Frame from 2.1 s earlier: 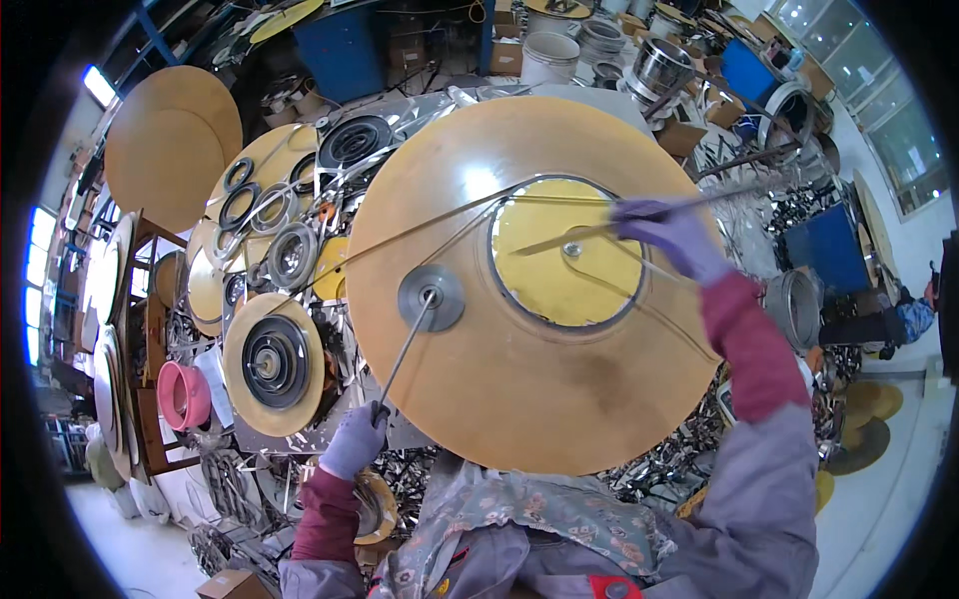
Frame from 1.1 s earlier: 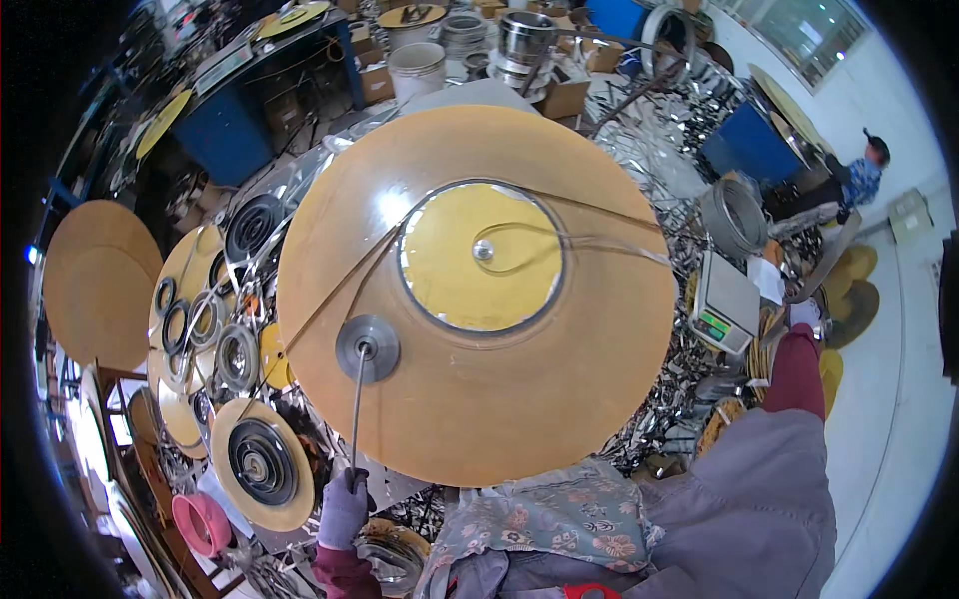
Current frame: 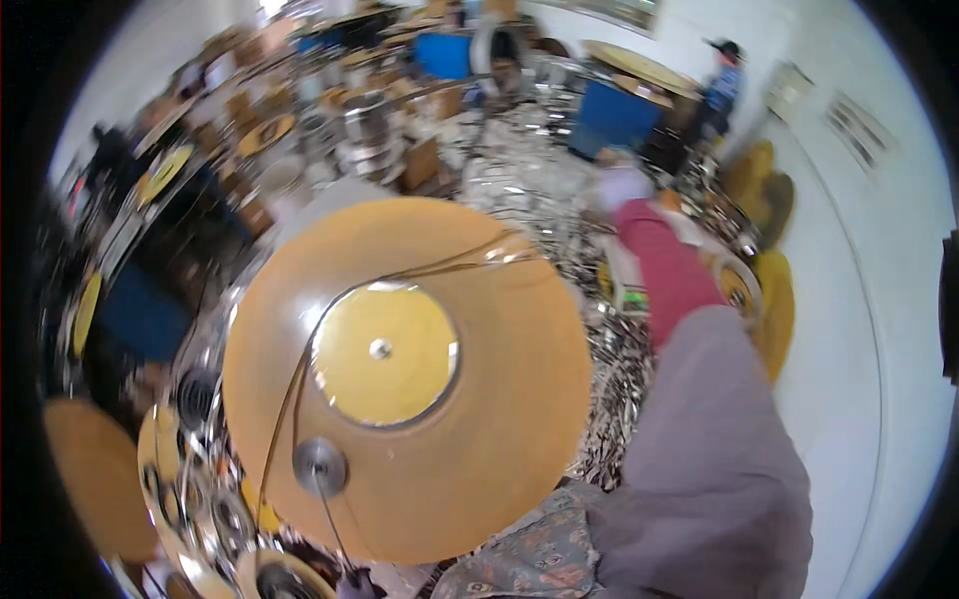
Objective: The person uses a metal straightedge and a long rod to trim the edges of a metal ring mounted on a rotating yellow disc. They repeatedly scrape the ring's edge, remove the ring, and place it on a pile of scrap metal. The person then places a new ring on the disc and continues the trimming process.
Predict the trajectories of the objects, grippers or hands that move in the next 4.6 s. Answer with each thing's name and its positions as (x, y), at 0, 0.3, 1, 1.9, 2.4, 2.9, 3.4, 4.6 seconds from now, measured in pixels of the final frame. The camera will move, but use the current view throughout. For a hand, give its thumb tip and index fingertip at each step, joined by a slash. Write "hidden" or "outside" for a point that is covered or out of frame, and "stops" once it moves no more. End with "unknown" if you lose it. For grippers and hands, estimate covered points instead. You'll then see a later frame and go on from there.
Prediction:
flat metal straightedge blade: (620, 176) (580, 168) (392, 182) hidden hidden (330, 358) (337, 348) (344, 350)
long rod with round metal guide wheel: (330, 517) (335, 512) (341, 501) (332, 484) (419, 496) (409, 492) (346, 478) (366, 491)
long thin metal strip: (506, 258) (445, 269) (456, 381) (414, 481) (432, 471) (499, 423) (499, 423) hidden
left hand: (363, 572)/(368, 572) (367, 573)/(373, 574) (378, 562)/(377, 558) (375, 535)/(376, 536) (457, 554)/(456, 556) (446, 551)/(444, 553) (378, 535)/(378, 537) (399, 552)/(398, 555)
right hand: (601, 189)/(610, 194) (493, 193)/(488, 179) (451, 317)/(433, 314) (261, 330)/(255, 316) (267, 305)/(260, 287) (394, 376)/(378, 354) (391, 374)/(380, 351) (395, 371)/(398, 355)

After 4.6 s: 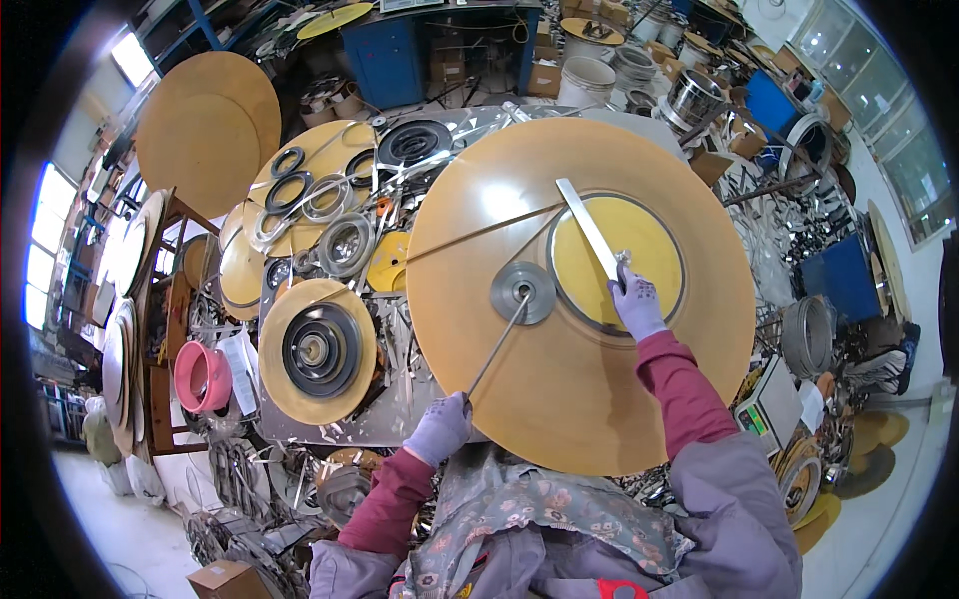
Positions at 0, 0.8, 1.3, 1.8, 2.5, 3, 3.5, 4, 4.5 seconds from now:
long rod with round metal guide wheel: (501, 340) (494, 338) (487, 332) (488, 334) (490, 338) (489, 337) (474, 337) (470, 338) (480, 350)
left hand: (468, 407)/(462, 408) (468, 403)/(460, 406) (461, 397)/(456, 401) (456, 399)/(452, 400) (457, 404)/(451, 405) (455, 405)/(459, 406) (442, 403)/(442, 411) (435, 406)/(432, 405) (446, 417)/(446, 413)
right hand: (612, 284)/(622, 276) (616, 283)/(626, 277) (614, 285)/(623, 276) (608, 283)/(618, 275) (608, 285)/(618, 274) (610, 282)/(611, 284) (599, 280)/(605, 278) (592, 283)/(606, 268) (591, 283)/(600, 277)

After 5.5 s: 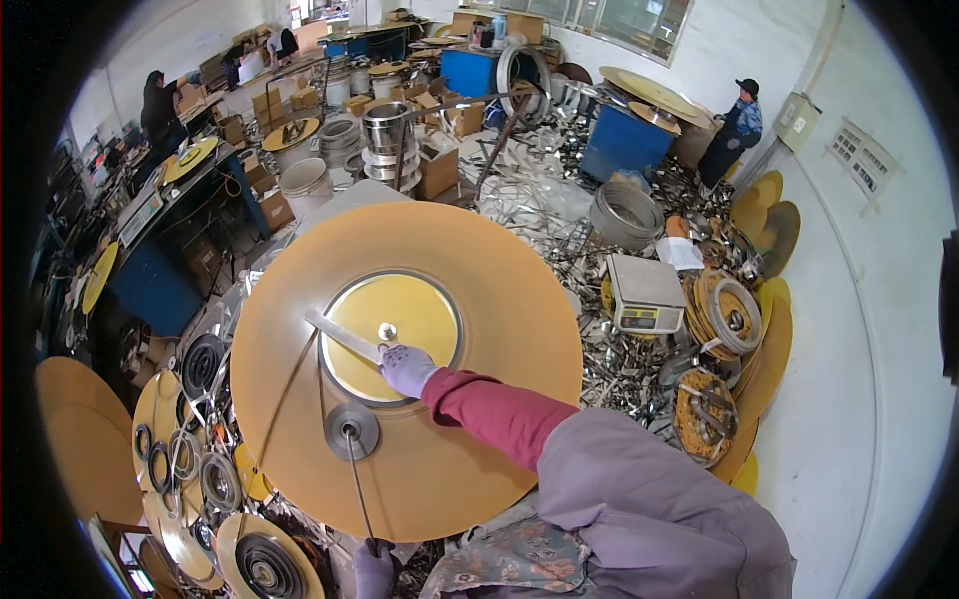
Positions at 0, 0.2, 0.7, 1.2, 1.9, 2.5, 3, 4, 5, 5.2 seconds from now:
flat metal straightedge blade: (345, 337) (345, 338) (344, 342) (345, 340) (362, 332) (352, 338) (268, 409) (293, 315) (409, 377) (347, 341)
long rod with round metal guide wheel: (358, 482) (359, 482) (347, 486) (355, 485) (361, 479) (372, 476) (360, 470) (394, 480) (358, 489) (358, 486)
left hand: (384, 549)/(386, 548) (390, 552)/(385, 548) (376, 547)/(378, 550) (375, 547)/(378, 548) (385, 541)/(383, 533) (399, 536)/(399, 538) (398, 523)/(396, 524) (421, 536)/(421, 538) (378, 542)/(377, 543) (383, 543)/(382, 542)
right hand: (382, 367)/(388, 355) (381, 367)/(386, 355) (380, 373)/(384, 357) (381, 369)/(385, 358) (399, 366)/(404, 363) (400, 361)/(402, 346) (304, 420)/(295, 410) (338, 289)/(323, 280) (447, 318)/(442, 318) (406, 328)/(395, 318)

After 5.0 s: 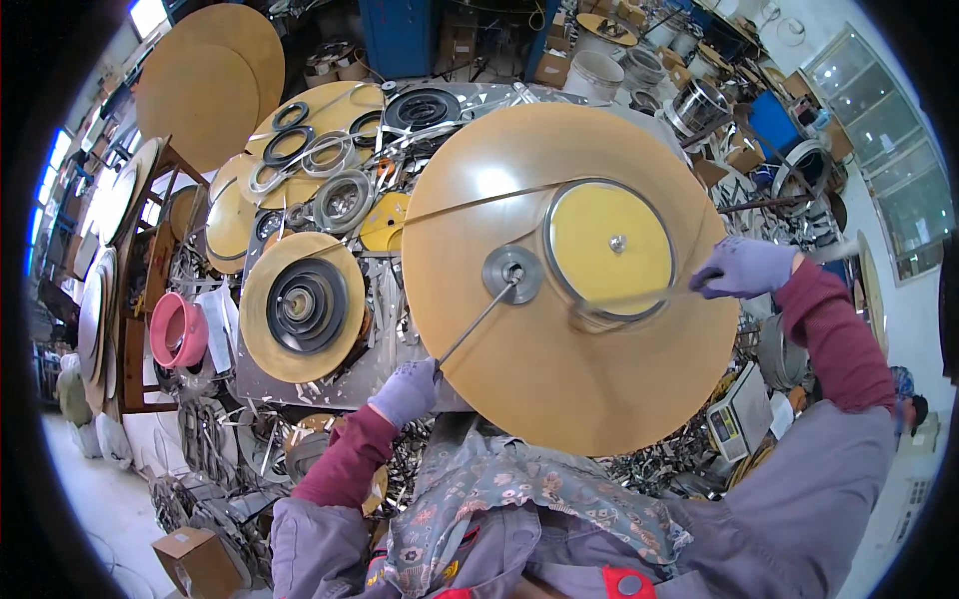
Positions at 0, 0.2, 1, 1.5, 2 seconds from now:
flat metal straightedge blade: (637, 298) (611, 222) (600, 215) (586, 222) (611, 287)
long rod with round metal guide wheel: (475, 322) (479, 321) (487, 315) (464, 304) (473, 290)
left hand: (440, 375)/(435, 374) (443, 380)/(440, 378) (447, 377)/(440, 375) (427, 365)/(423, 368) (440, 351)/(436, 355)
right hand: (713, 295)/(702, 289) (664, 264)/(661, 249) (615, 267)/(618, 257) (603, 278)/(601, 264) (624, 387)/(625, 360)

